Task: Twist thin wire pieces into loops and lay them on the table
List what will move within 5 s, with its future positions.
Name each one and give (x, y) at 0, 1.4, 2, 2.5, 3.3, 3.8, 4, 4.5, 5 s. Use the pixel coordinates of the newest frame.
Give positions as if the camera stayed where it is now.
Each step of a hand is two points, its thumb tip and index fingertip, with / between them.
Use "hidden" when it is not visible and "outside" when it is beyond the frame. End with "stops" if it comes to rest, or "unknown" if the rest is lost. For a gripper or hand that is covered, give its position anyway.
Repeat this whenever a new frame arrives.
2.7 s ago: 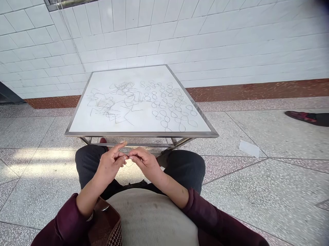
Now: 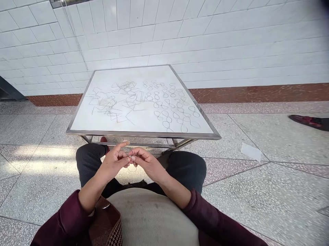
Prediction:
left hand: (133, 156)/(129, 142) (133, 155)/(126, 142) (130, 153)/(124, 143) (134, 159)/(129, 144) (134, 163)/(132, 147) (135, 164)/(133, 147) (136, 167)/(135, 150) (134, 166)/(133, 148) (133, 163)/(130, 146)
right hand: (131, 156)/(129, 155) (133, 152)/(134, 154) (133, 153)/(134, 156) (135, 152)/(129, 151) (138, 154)/(131, 156) (136, 156)/(136, 161) (137, 158)/(137, 164) (138, 158)/(134, 158) (141, 151)/(136, 152)

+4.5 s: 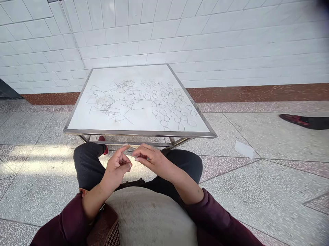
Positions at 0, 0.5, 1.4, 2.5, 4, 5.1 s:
left hand: (132, 165)/(131, 147) (131, 162)/(128, 145) (128, 154)/(122, 142) (127, 155)/(123, 143) (132, 160)/(128, 144) (131, 155)/(127, 145)
right hand: (136, 157)/(132, 157) (139, 150)/(134, 151) (132, 155)/(129, 146) (136, 154)/(130, 153) (137, 147)/(132, 150) (130, 153)/(131, 157)

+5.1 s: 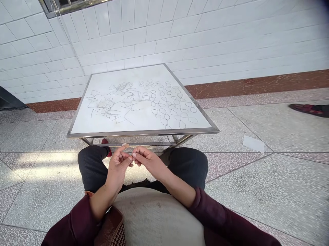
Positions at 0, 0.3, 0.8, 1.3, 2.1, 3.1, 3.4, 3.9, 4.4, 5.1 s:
thin wire piece: (132, 159) (132, 159) (133, 164) (128, 162) (132, 160) (148, 120) (151, 112) (150, 110) (148, 108) (148, 108)
left hand: (133, 155)/(129, 145) (130, 152)/(130, 146) (134, 156)/(131, 149) (128, 153)/(123, 145) (131, 155)/(126, 147) (134, 130)/(130, 125) (105, 144)/(103, 144) (95, 150)/(93, 150) stops
right hand: (132, 153)/(134, 157) (134, 151)/(136, 156) (134, 153)/(135, 155) (127, 162)/(130, 161) (132, 156)/(133, 157) (147, 113)/(147, 116) (150, 105)/(151, 106) (152, 106)/(152, 108) (151, 114)/(149, 115) (144, 99)/(143, 100)

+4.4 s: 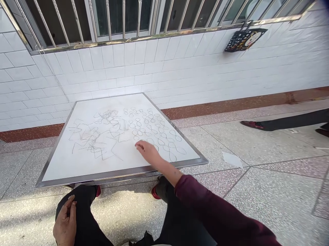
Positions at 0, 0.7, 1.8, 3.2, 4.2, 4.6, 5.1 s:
thin wire piece: hidden hidden (117, 136) (116, 132) (107, 140) (104, 142) (114, 173)
left hand: (73, 202)/(73, 197) (72, 202)/(73, 197) (72, 201)/(74, 195) (76, 199)/(78, 192) (78, 198)/(80, 191) (78, 197)/(81, 191) (84, 178)/(85, 167)
right hand: (138, 147)/(136, 148) (130, 129)/(129, 129) (118, 136)/(116, 137) (115, 129)/(115, 130) (108, 136)/(105, 138) (104, 142)/(105, 142) (116, 172)/(117, 176)

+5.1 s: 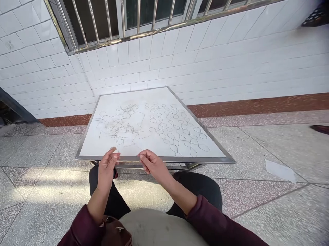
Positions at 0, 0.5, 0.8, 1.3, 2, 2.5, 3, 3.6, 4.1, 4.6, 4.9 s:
thin wire piece: (138, 156) (131, 176) (133, 178) (141, 164) (145, 171) (141, 175) (139, 168) (141, 173) (144, 171) (148, 172) (152, 173)
left hand: (115, 155)/(114, 149) (122, 170)/(122, 165) (130, 174)/(131, 169) (125, 155)/(133, 156) (144, 170)/(148, 160) (139, 178)/(141, 165) (131, 164)/(131, 155) (139, 177)/(140, 165) (143, 171)/(142, 157) (147, 171)/(148, 160) (148, 176)/(145, 155)
right hand: (139, 154)/(140, 158) (138, 176)/(136, 182) (135, 177)/(135, 178) (149, 163)/(149, 166) (152, 170)/(143, 170) (153, 172)/(144, 177) (151, 167)/(145, 169) (152, 170)/(145, 175) (154, 170)/(149, 171) (156, 171)/(150, 170) (157, 166)/(152, 168)

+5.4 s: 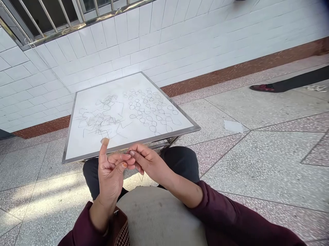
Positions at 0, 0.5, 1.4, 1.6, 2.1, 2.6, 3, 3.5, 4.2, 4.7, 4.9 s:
thin wire piece: (133, 161) (131, 166) (131, 172) (133, 172) (136, 175) (138, 175) (138, 175) (138, 177) (140, 181) (138, 180) (139, 178)
left hand: (124, 161)/(104, 140) (126, 169)/(94, 148) (120, 164)/(125, 156) (121, 166)/(128, 155) (124, 170)/(129, 155) (127, 170)/(127, 151) (126, 169)/(131, 154) (126, 169)/(129, 155) (126, 171)/(130, 155) (126, 169)/(130, 153) (128, 166)/(137, 154)
right hand: (129, 150)/(129, 156) (128, 158)/(127, 161) (127, 165)/(129, 166) (126, 164)/(127, 164) (126, 164)/(127, 164) (127, 159)/(129, 162) (128, 158)/(130, 162) (128, 167)/(127, 163) (132, 172)/(131, 166) (129, 167)/(130, 165) (131, 160)/(134, 162)

